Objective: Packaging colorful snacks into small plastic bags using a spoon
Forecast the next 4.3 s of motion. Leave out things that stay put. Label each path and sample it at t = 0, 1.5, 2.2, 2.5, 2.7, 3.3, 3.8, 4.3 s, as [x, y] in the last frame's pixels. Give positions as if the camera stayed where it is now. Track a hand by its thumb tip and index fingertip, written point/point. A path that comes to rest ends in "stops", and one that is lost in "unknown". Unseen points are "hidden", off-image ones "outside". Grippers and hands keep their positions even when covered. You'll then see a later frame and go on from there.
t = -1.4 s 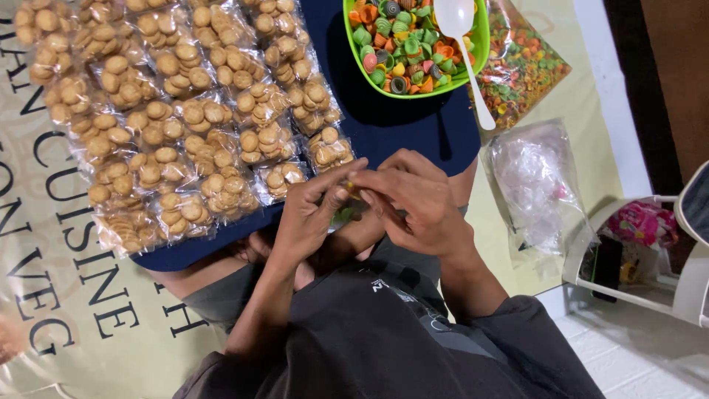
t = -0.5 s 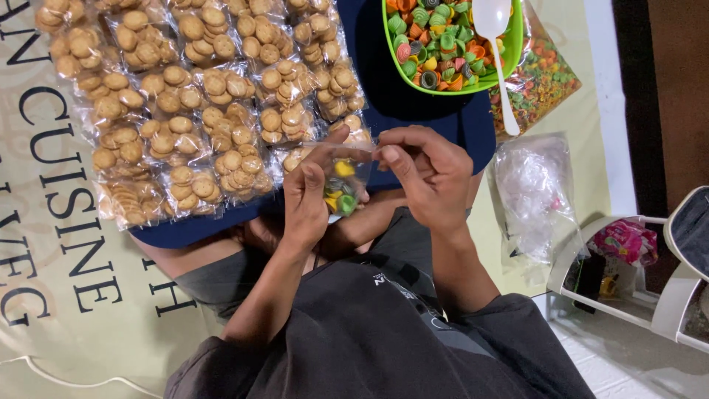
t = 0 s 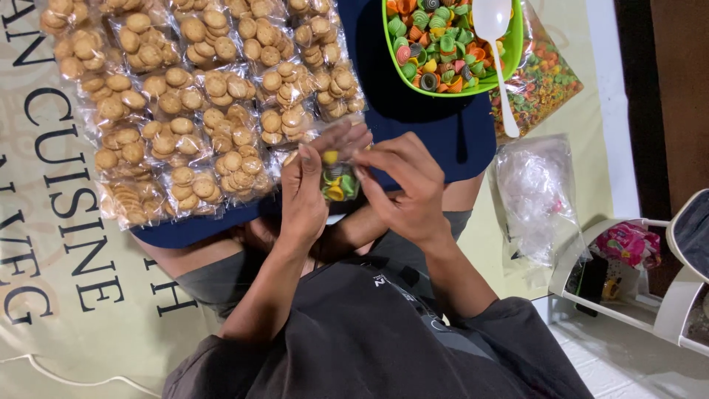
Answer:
small clear bag of colorful snacks: [338, 168] [341, 188] [345, 190] [343, 194] [342, 195] [351, 184] [344, 196] [344, 178]
left hand: [302, 146]/[347, 125] [369, 179]/[366, 178] [377, 201]/[373, 177] [368, 193]/[369, 156] [345, 172]/[363, 154] [326, 185]/[364, 161] [350, 178]/[354, 173] [346, 170]/[348, 155]
right hand: [357, 164]/[353, 154] [389, 165]/[394, 140] [380, 164]/[375, 146] [377, 169]/[368, 163] [367, 177]/[355, 167] [392, 184]/[392, 142] [362, 168]/[358, 162] [353, 169]/[354, 167]

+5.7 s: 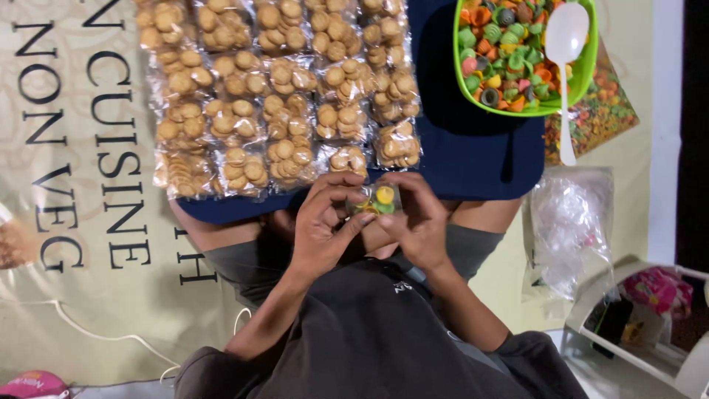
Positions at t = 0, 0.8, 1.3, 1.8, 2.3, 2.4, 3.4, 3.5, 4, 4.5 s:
small clear bag of colorful snacks: [376, 199] [419, 173] [347, 164] [339, 158] [324, 149] stops
left hand: [371, 211]/[365, 197] [389, 237]/[395, 229] [354, 212]/[350, 214] [353, 206]/[354, 201] [364, 213]/[342, 221] [367, 210]/[334, 205] [357, 200]/[335, 201] [358, 200]/[337, 198] [356, 201]/[352, 211] [358, 201]/[348, 206]
right hand: [379, 220]/[385, 184] [420, 175]/[430, 154] [359, 178]/[354, 167] [368, 183]/[353, 170] [500, 210]/[497, 204] [544, 230]/[539, 226] [546, 238]/[560, 243] [538, 241]/[571, 251] [578, 257]/[576, 257] [587, 272]/[586, 284]

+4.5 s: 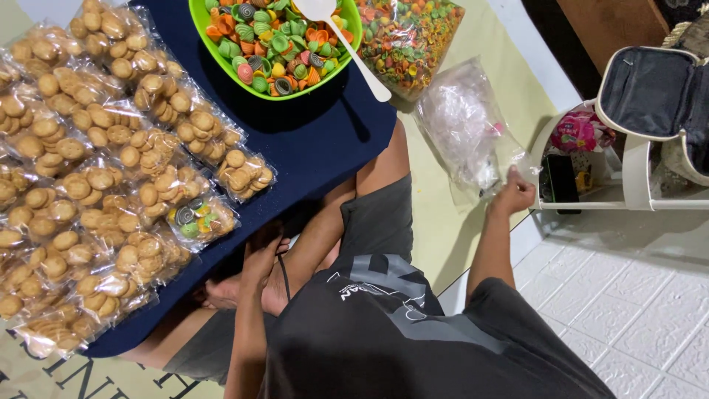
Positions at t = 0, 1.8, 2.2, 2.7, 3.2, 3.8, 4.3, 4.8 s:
small clear plastic bag: [518, 173] [265, 192] [233, 230] [217, 275] [193, 274] [189, 277] [179, 254] [208, 257]
left hand: [279, 233]/[277, 240] outside [186, 308]/[140, 285] [194, 254]/[185, 240] [165, 263]/[145, 245] [162, 264]/[142, 244] [135, 270]/[106, 260] [193, 247]/[189, 234]
right hand: [513, 164]/[518, 174] [278, 192]/[277, 154] [255, 229]/[261, 216] [246, 254]/[257, 263] [216, 228]/[205, 202] [214, 206]/[219, 208] [216, 215]/[210, 206] [200, 222]/[208, 225]

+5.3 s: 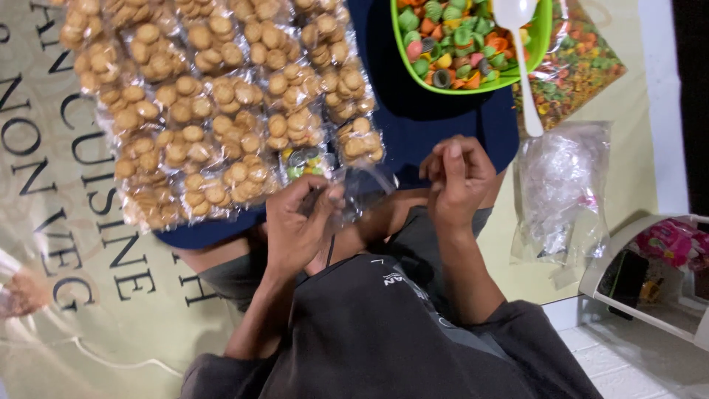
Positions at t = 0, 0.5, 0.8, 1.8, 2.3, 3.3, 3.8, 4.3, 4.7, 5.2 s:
small clear plastic bag: [360, 193] [369, 232] [352, 212] [357, 213] [366, 222] [372, 173] [368, 192] [367, 197] [366, 201] [370, 216]
white plastic spoon: [521, 53] [521, 53] [551, 44] [551, 53] [557, 57] [521, 142] [494, 163] [493, 160] [489, 166] [477, 162]
left hand: [337, 188]/[341, 198] [364, 232]/[362, 230] [353, 211]/[349, 220] [355, 213]/[353, 222] [364, 220]/[360, 227] [362, 173]/[361, 173] [364, 177]/[360, 181] [365, 181]/[360, 183] [366, 182]/[361, 185] [374, 198]/[377, 178]
right hand: [455, 145]/[436, 152] [505, 121]/[541, 103] [555, 99]/[549, 87] [583, 108]/[561, 104] [583, 109]/[561, 113] [633, 187]/[595, 194] [596, 184]/[569, 196] [598, 170]/[569, 182] [597, 161]/[567, 174] [592, 140]/[558, 151]

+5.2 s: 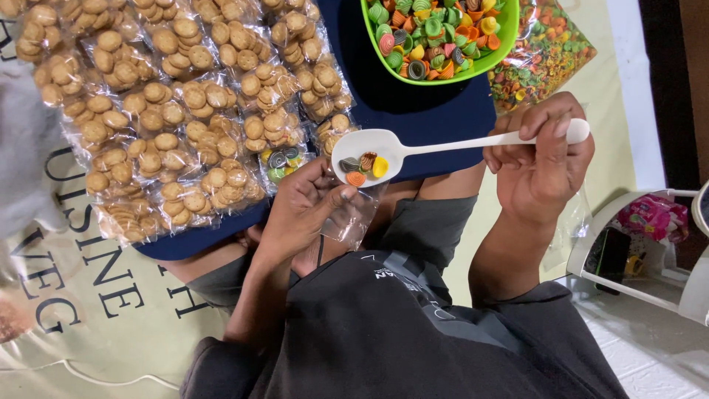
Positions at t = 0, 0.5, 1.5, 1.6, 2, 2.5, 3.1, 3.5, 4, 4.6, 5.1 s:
small clear plastic bag: [351, 211] [348, 212] [350, 209] [349, 209] [354, 205] [355, 203] [350, 208] [344, 212] [333, 208] [325, 208] [322, 201]
white plastic spoon: [445, 146] [436, 148] [438, 147] [438, 147] [440, 149] [448, 141] [446, 154] [432, 163] [397, 158] [391, 170] [444, 95]
left hand: [354, 192]/[356, 172] [326, 176]/[351, 184] [354, 192]/[354, 154] [355, 192]/[351, 148] [356, 200]/[353, 159] [359, 202]/[357, 158] [352, 202]/[347, 161] [349, 196]/[345, 156] [335, 175]/[335, 167] [326, 173]/[322, 160] [311, 163]/[326, 152]
right hand: [560, 119]/[530, 133] [544, 144]/[520, 144] [544, 152]/[521, 149] [542, 155]/[521, 151] [557, 160]/[533, 155] [570, 162]/[551, 156] [569, 184]/[546, 171] [542, 186]/[519, 177] [470, 171]/[445, 160] [448, 182]/[427, 175] [516, 185]/[478, 169]

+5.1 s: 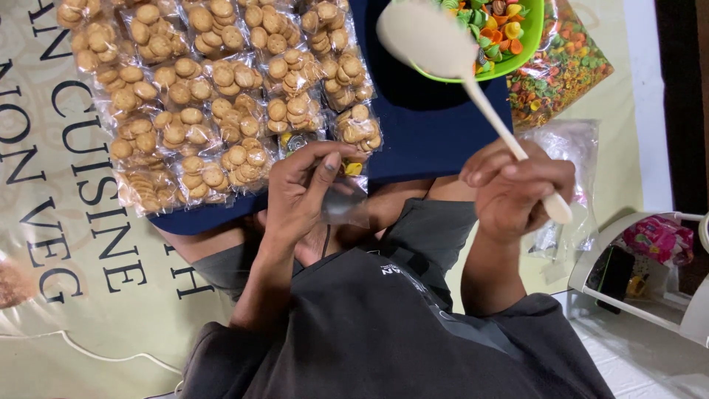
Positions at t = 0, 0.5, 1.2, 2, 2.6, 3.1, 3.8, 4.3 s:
small clear plastic bag: [347, 192] [347, 192] [367, 190] [364, 181] [377, 198] [374, 182] [376, 177] [368, 181]
white plastic spoon: [479, 98] [430, 99] [390, 116] [541, 55] [527, 65] [536, 65] [551, 119] [523, 163]
left hand: [341, 153]/[355, 145] [329, 174]/[349, 167] [378, 174]/[385, 150] [371, 193]/[369, 191] [373, 183]/[376, 187] [369, 176]/[369, 166] [362, 165]/[350, 146] [361, 170]/[355, 169]
right hand: [545, 190]/[505, 173] [469, 176]/[443, 169] [380, 185]/[408, 191] [558, 91]/[533, 89] [566, 92]/[535, 97] [580, 95]/[548, 98] [633, 150]/[596, 157] [624, 161]/[582, 187]

